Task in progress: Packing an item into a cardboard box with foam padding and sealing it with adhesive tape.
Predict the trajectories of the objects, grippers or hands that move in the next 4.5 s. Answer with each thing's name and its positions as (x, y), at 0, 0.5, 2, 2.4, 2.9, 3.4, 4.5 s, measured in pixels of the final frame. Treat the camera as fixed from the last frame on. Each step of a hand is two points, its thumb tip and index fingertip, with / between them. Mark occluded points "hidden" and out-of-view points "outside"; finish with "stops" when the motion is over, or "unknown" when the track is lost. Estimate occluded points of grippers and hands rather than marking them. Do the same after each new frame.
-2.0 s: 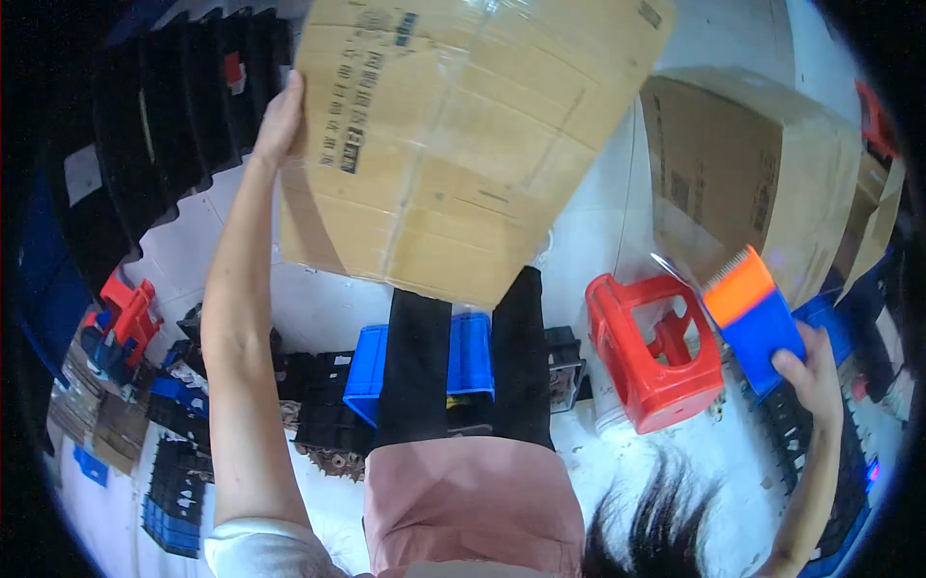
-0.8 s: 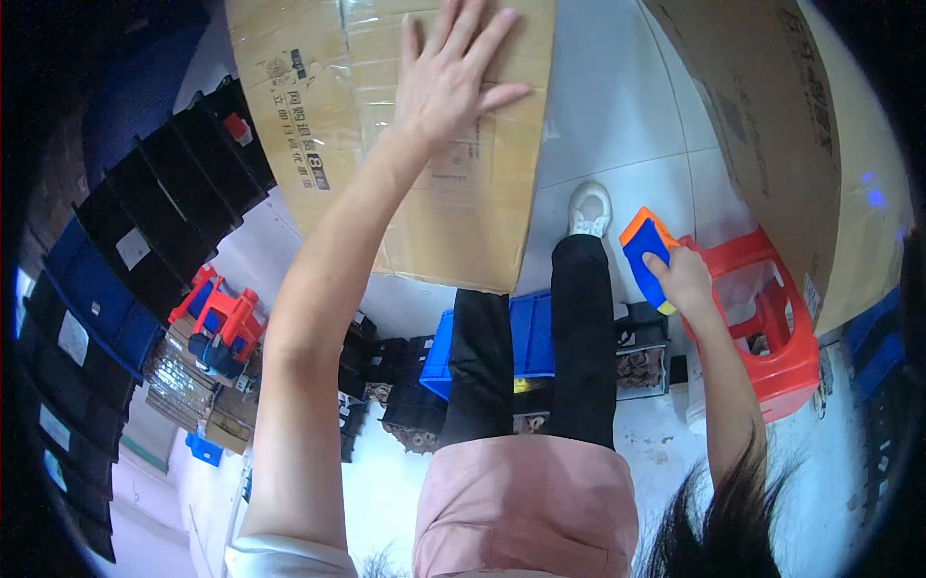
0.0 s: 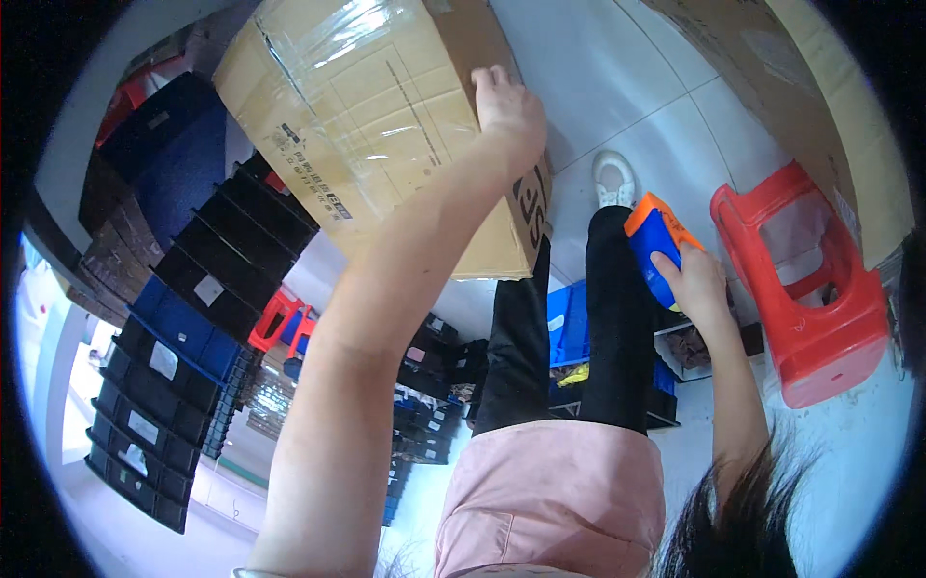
blue and orange tape dispenser: (660, 249) (651, 252) (637, 262) (644, 261) (638, 258) (636, 263) (677, 288)
left hand: (517, 122)/(510, 105) (495, 102)/(487, 95) (571, 68)/(586, 47) (533, 117)/(501, 113) (503, 109)/(493, 97) (502, 73)/(499, 61) (580, 181)/(573, 172)
right hand: (657, 254)/(682, 260) (652, 262)/(670, 270) (638, 270)/(653, 277) (647, 272)/(661, 279) (641, 267)/(655, 273) (639, 274)/(655, 278) (676, 302)/(694, 300)

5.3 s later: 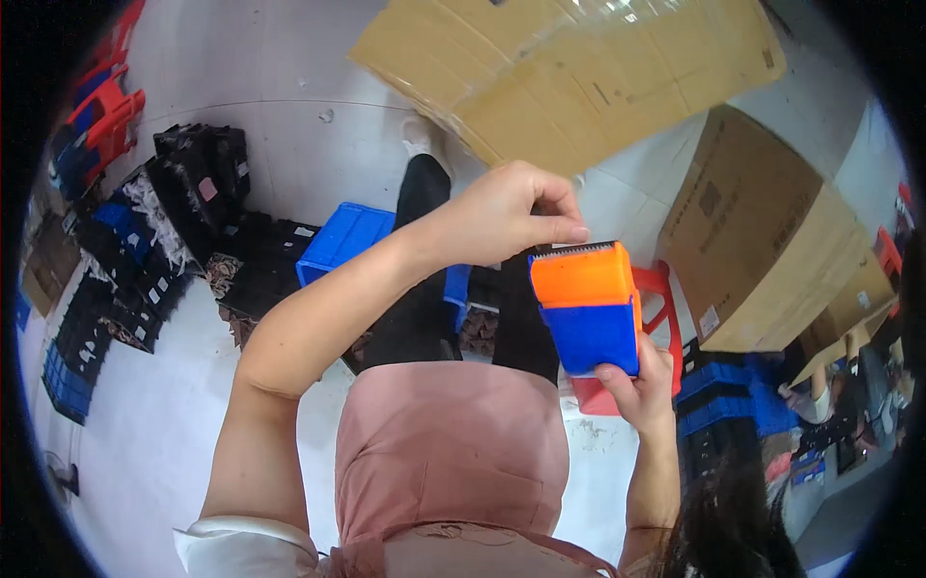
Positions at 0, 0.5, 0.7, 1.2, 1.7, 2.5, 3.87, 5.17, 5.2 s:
blue and orange tape dispenser: (587, 309) (626, 358) (686, 395) (701, 404) (651, 327) (579, 177) (534, 289) (500, 315) (487, 301)
left hand: (580, 234)/(569, 230) (322, 7)/(318, 21) outside outside outside/(439, 10) (520, 137)/(556, 106) outside/(402, 19) (478, 249)/(473, 250) (465, 236)/(460, 237)
right hand: (589, 369)/(609, 342) (630, 436)/(641, 400) (710, 484)/(714, 429) (715, 496)/(737, 411) (666, 435)/(715, 395) (577, 182)/(581, 192) (538, 314)/(541, 306) (515, 372)/(533, 357) (508, 361)/(524, 343)

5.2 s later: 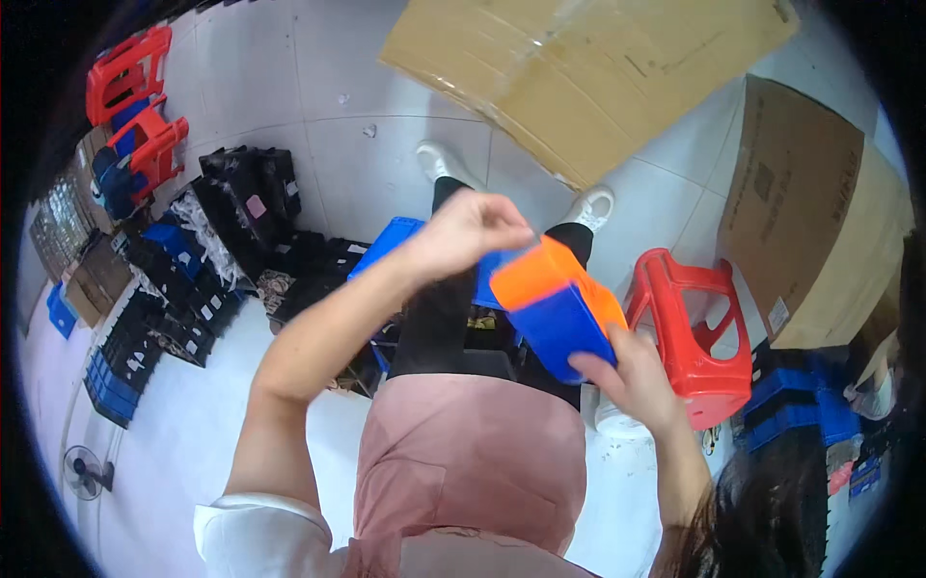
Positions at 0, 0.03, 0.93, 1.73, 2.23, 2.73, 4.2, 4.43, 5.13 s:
blue and orange tape dispenser: (557, 308) (541, 292) (677, 497) (698, 526) (616, 300) (654, 310) (578, 194) (574, 189) (625, 237)
left hand: (528, 235)/(523, 239) (512, 222)/(508, 226) (408, 26)/(415, 40) (416, 40)/(411, 45) (387, 21)/(411, 38) (363, 2)/(375, 23) (551, 183)/(579, 175) (547, 181)/(573, 171) (544, 154)/(571, 133)
right hand: (576, 372)/(595, 354) (568, 359)/(585, 338) (688, 544)/(734, 512) outside/(709, 567) (621, 359)/(650, 340) (664, 345)/(686, 335) (560, 179)/(552, 174) (559, 172)/(551, 169) (617, 241)/(617, 253)

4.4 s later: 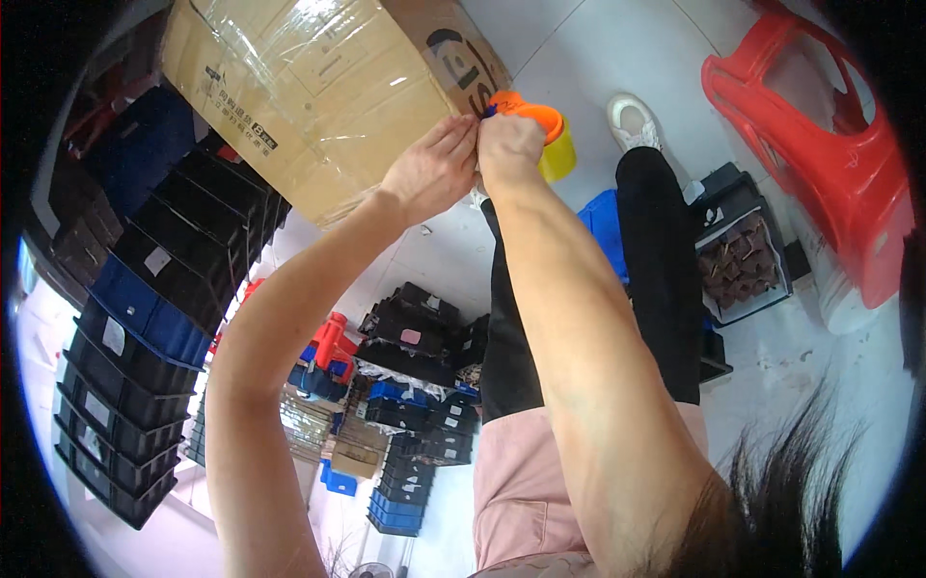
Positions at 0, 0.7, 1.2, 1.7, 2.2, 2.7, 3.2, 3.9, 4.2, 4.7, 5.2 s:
blue and orange tape dispenser: (532, 130) (640, 101) (679, 150) (621, 218) (596, 266) (592, 268) (649, 282) (753, 277) (757, 272) (763, 265) (701, 238)
left hand: (468, 171)/(477, 136) (504, 126)/(501, 84) (588, 176)/(590, 132) (376, 188)/(333, 170) (327, 233)/(341, 218) (354, 203)/(367, 188) (396, 208)/(421, 169) (503, 134)/(519, 118) (581, 163)/(574, 136) (440, 135)/(459, 112) (515, 200)/(520, 167)
right hand: (495, 139)/(495, 142) (634, 117)/(660, 124) (694, 167)/(692, 164) (630, 235)/(642, 229) (597, 287)/(620, 280) (589, 294)/(617, 286) (652, 310)/(674, 300) (772, 297)/(762, 298) (779, 292)/(762, 292) (783, 290)/(763, 284) (726, 263)/(711, 259)

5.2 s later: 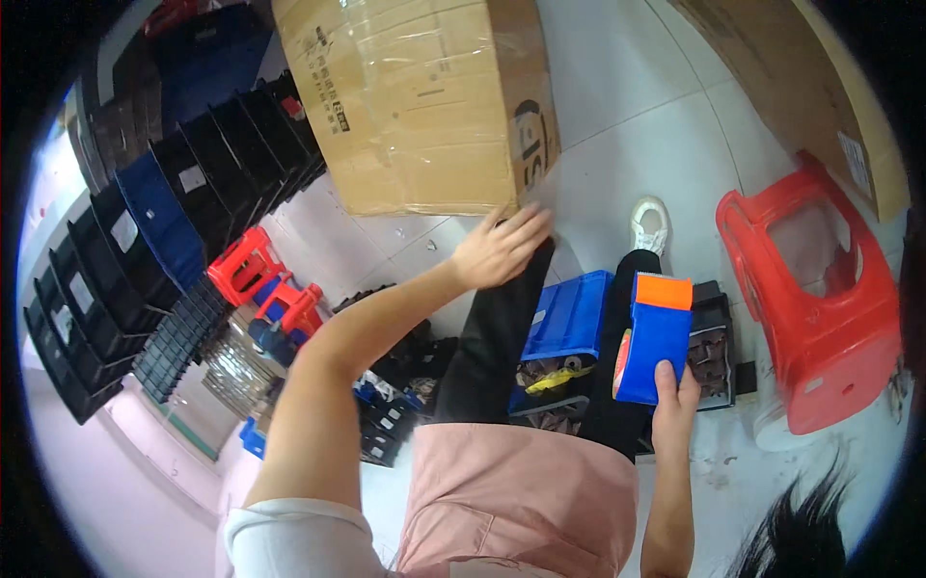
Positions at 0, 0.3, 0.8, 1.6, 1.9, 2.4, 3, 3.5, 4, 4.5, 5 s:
blue and orange tape dispenser: (655, 338) (635, 321) (609, 363) (528, 298) (546, 317) (531, 403) (478, 404) (397, 411) (388, 415) (364, 391) (267, 373)
left hand: (523, 261)/(537, 237) (549, 221)/(546, 206) (525, 213)/(537, 205) (511, 189)/(517, 156) (544, 202)/(541, 180) (544, 413)/(567, 378) (448, 374)/(461, 348) (363, 359)/(381, 361) (369, 372)/(387, 362) (349, 356)/(361, 341) (172, 296)/(218, 315)
right hand: (667, 362)/(658, 355) (646, 345)/(642, 337) (612, 391)/(603, 373) (537, 314)/(514, 296) (541, 337)/(525, 324) (512, 441)/(537, 421) (472, 447)/(501, 437) (393, 446)/(413, 438) (386, 446)/(401, 432) (363, 425)/(380, 414) (252, 424)/(277, 395)

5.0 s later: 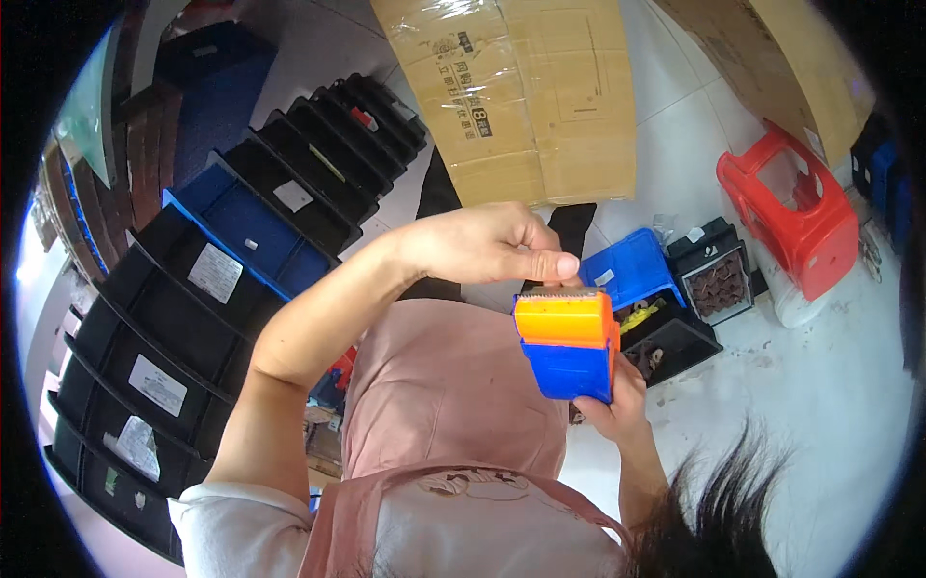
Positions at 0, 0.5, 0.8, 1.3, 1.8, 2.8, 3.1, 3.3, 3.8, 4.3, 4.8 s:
blue and orange tape dispenser: (569, 344) (595, 356) (600, 360) (567, 362) (585, 329) (585, 366) (582, 361) (572, 372) (561, 322) (556, 309) (544, 291)
left hand: (580, 267)/(566, 289) (565, 299)/(578, 256) (580, 367)/(594, 310) (581, 306)/(574, 294) (495, 91)/(492, 93) outside outside outside outside (457, 145)/(449, 123) (483, 178)/(478, 153)
right hand: (568, 400)/(585, 358) (579, 410)/(607, 369) (579, 413)/(605, 378) (567, 410)/(591, 380) (596, 377)/(597, 351) (571, 337)/(573, 328) (567, 337)/(567, 330) (560, 356)/(558, 347) (568, 359)/(575, 343) (557, 331)/(567, 319) (547, 312)/(554, 307)

